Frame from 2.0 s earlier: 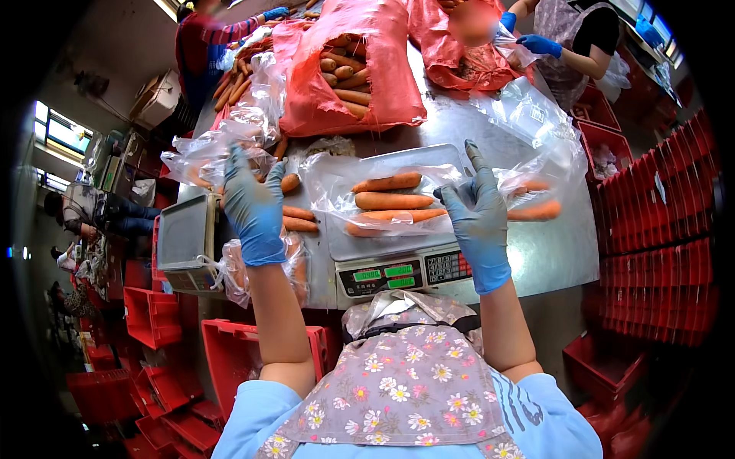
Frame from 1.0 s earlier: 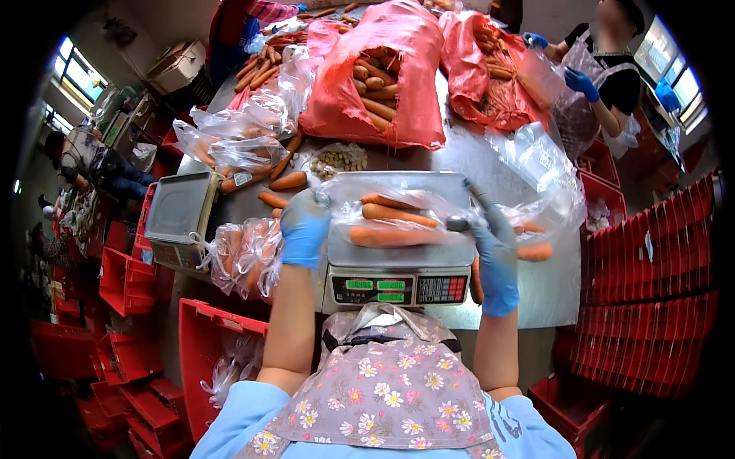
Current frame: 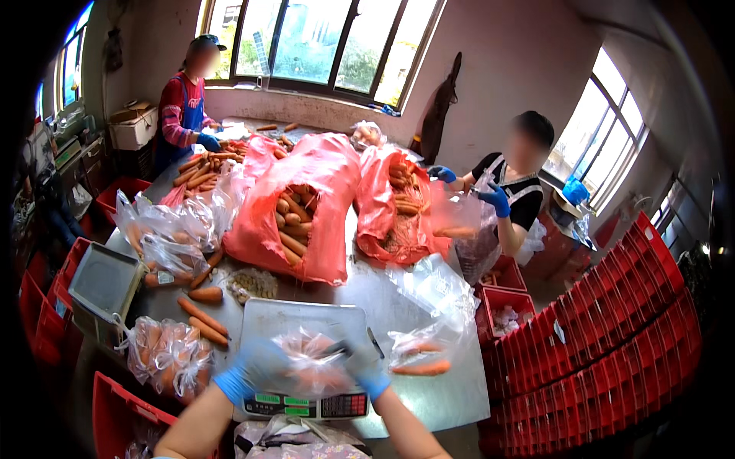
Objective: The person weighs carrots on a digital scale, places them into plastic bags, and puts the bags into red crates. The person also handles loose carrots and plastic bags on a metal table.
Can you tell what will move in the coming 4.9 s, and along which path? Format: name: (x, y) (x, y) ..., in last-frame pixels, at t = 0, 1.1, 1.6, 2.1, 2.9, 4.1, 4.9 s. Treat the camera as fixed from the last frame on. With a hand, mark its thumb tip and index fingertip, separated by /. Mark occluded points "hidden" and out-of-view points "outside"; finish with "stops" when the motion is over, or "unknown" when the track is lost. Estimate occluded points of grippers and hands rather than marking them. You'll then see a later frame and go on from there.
clear plastic bag of carrots: (310, 363) (312, 367) (300, 380) (165, 324) (176, 339) stops
clear plastic bag of carrots: (175, 229) (175, 229) (175, 229) (175, 229) (153, 229) (315, 322) (312, 348)
left hand: (291, 376)/(285, 372) (287, 389)/(273, 384) (307, 381)/(305, 369) (158, 324)/(156, 324) (183, 227)/(159, 216) (298, 303)/(304, 285) (278, 340)/(281, 322)
right hand: (338, 358)/(338, 331) (348, 353)/(352, 336) (299, 390)/(290, 374) (349, 372)/(342, 354) (349, 369)/(346, 353) (358, 374)/(359, 356) (374, 344)/(365, 342)

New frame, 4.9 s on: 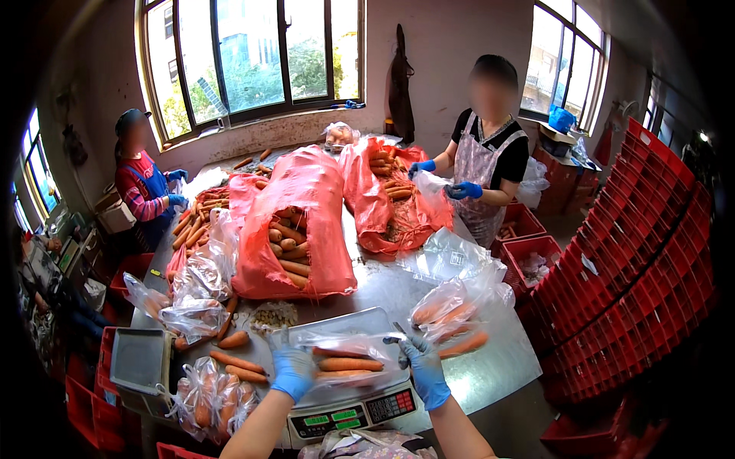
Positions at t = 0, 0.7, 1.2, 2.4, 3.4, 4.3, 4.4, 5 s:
clear plastic bag of carrots: (342, 361) (333, 349) (324, 353) (336, 355) (336, 364) stops
left hand: (312, 361)/(310, 343) (310, 372)/(306, 341) (261, 355)/(257, 335) (347, 351)/(337, 340) (284, 324)/(285, 315) (326, 264)/(327, 259) (315, 256)/(316, 254) (297, 252)/(295, 249)
right hand: (401, 341)/(392, 341) (383, 343)/(381, 333) (428, 331)/(436, 308) (385, 335)/(385, 320) (395, 339)/(396, 324) (440, 341)/(432, 338) (433, 340)/(427, 336) (449, 347)/(443, 341)

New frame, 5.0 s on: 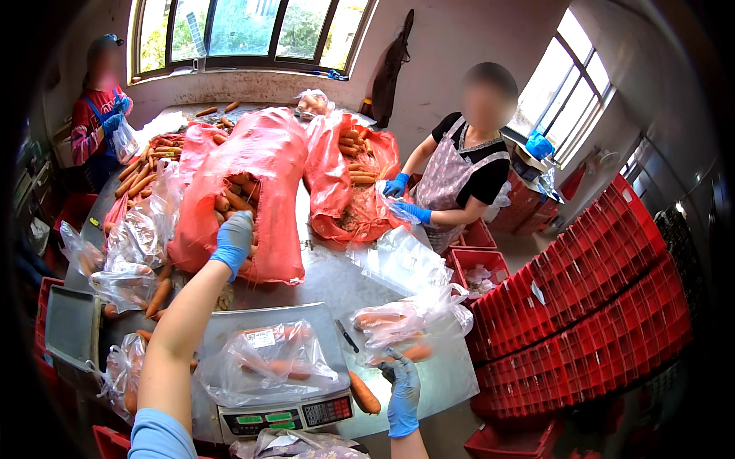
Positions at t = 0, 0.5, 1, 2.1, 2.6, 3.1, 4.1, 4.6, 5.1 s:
clear plastic bag of carrots: (271, 361) (271, 361) (271, 361) (278, 356) (281, 349) (271, 369) (261, 372) (261, 372) (262, 365)
large tapered carrot: (239, 204) (210, 244) (196, 311) (218, 355) (273, 335) (258, 353) stops
left hand: (247, 224)/(245, 220) (163, 235)/(170, 236) (133, 299)/(147, 284) (202, 364)/(178, 335) (254, 346)/(239, 324) (209, 357)/(202, 348) (222, 359)/(172, 328) (209, 367)/(168, 341) (210, 361)/(197, 352)
right hand: (398, 364)/(392, 355) (391, 365)/(385, 354) (326, 376)/(347, 342) (330, 342)/(327, 316) (331, 344)/(333, 311) (314, 370)/(348, 318) (310, 392)/(345, 334) (307, 415)/(349, 347) (312, 391)/(335, 348)

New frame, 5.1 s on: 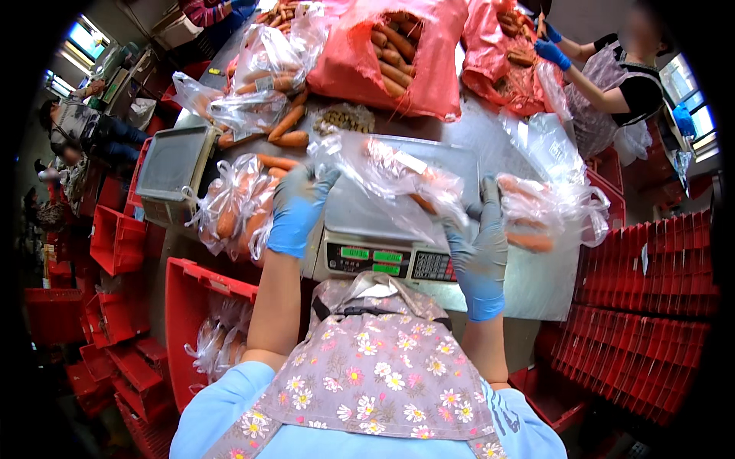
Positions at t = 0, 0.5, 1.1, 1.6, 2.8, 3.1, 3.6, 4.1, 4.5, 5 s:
clear plastic bag of carrots: (400, 184) (423, 191) (411, 201) (415, 198) (378, 228) (260, 165) (229, 182) (221, 192) stops
large tapered carrot: (402, 164) (417, 195) hidden hidden hidden hidden hidden hidden hidden hidden
clear plastic bag of carrots: (535, 229) (535, 229) (535, 229) (535, 229) (535, 229) (535, 229) (535, 229) (535, 229) (537, 226) (549, 196)
left hand: (337, 173)/(322, 166) (329, 141)/(338, 149) (428, 215)/(438, 206) (383, 214)/(379, 215) (394, 205)/(392, 182) (266, 170)/(262, 171) (230, 180)/(217, 177) (239, 177)/(219, 167) (254, 163)/(238, 153) (281, 189)/(271, 167)
right hand: (450, 222)/(488, 183) (499, 200)/(518, 156) (407, 216)/(433, 139) (459, 197)/(448, 173) (397, 207)/(390, 187) (448, 210)/(448, 181) (446, 232)/(448, 210) (571, 234)/(589, 244) (587, 213)/(587, 219) (618, 123)/(603, 119)

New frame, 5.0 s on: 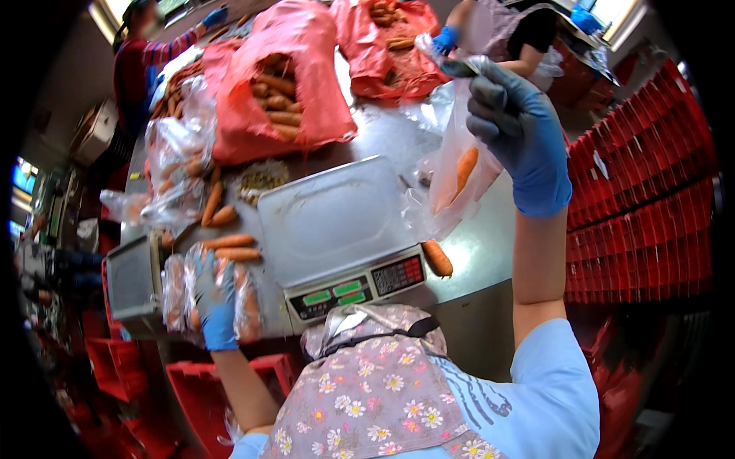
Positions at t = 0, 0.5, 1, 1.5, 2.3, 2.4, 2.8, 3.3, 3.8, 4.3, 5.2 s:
clear plastic bag of carrots: (462, 172) (332, 220) (333, 218) (333, 218) (333, 218) (333, 218) (333, 218) (329, 222) (332, 224) (336, 216) (324, 228)
long slender carrot: (229, 242) (229, 242) (229, 242) (230, 240) (201, 221) (203, 222) (228, 194) (310, 202) (283, 212) (325, 218) (320, 226)
left hand: (229, 267)/(213, 251) (236, 289)/(218, 277) (219, 267)/(206, 253) (249, 245)/(251, 241) (171, 225)/(174, 222) (168, 230)/(171, 223) (167, 210)/(173, 193) (240, 217)/(249, 204) (243, 221)/(242, 207) (312, 236)/(301, 222) (240, 248)/(186, 241)
right hand: (499, 69)/(479, 74) (422, 186)/(406, 187) (497, 193)/(485, 183) (477, 193)/(469, 182) (473, 202)/(469, 190) (464, 200)/(459, 188) (381, 201)/(407, 155) (365, 190)/(371, 160) (397, 171)/(382, 169) (402, 179)/(384, 174) (404, 202)/(429, 154)

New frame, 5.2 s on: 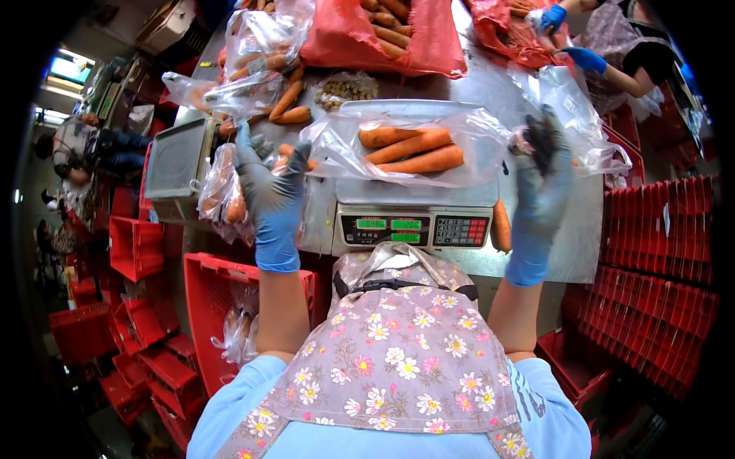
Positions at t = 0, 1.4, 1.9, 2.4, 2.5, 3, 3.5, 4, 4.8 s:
clear plastic bag of carrots: (411, 149) (403, 163) (401, 163) (418, 165) (411, 165) (293, 166) (237, 183) stops
clear plastic bag of carrots: (580, 151) (580, 151) (580, 151) (580, 151) (580, 151) (580, 151) (580, 151) (549, 146) (419, 129)
left hand: (306, 148)/(245, 129) (364, 186)/(355, 183) (386, 196)/(393, 198) (388, 203)/(380, 198) (399, 187)/(387, 164) (261, 167)/(264, 162) (243, 195)/(222, 185) (239, 171)/(222, 157) (278, 180)/(267, 162)
right hand: (509, 151)/(542, 114) (452, 154)/(452, 140) (428, 128)/(429, 98) (462, 151)/(460, 127) (451, 137)/(445, 121) (459, 181)/(457, 149) (508, 173)/(512, 157) (603, 129)/(595, 129) (537, 75)/(506, 66)

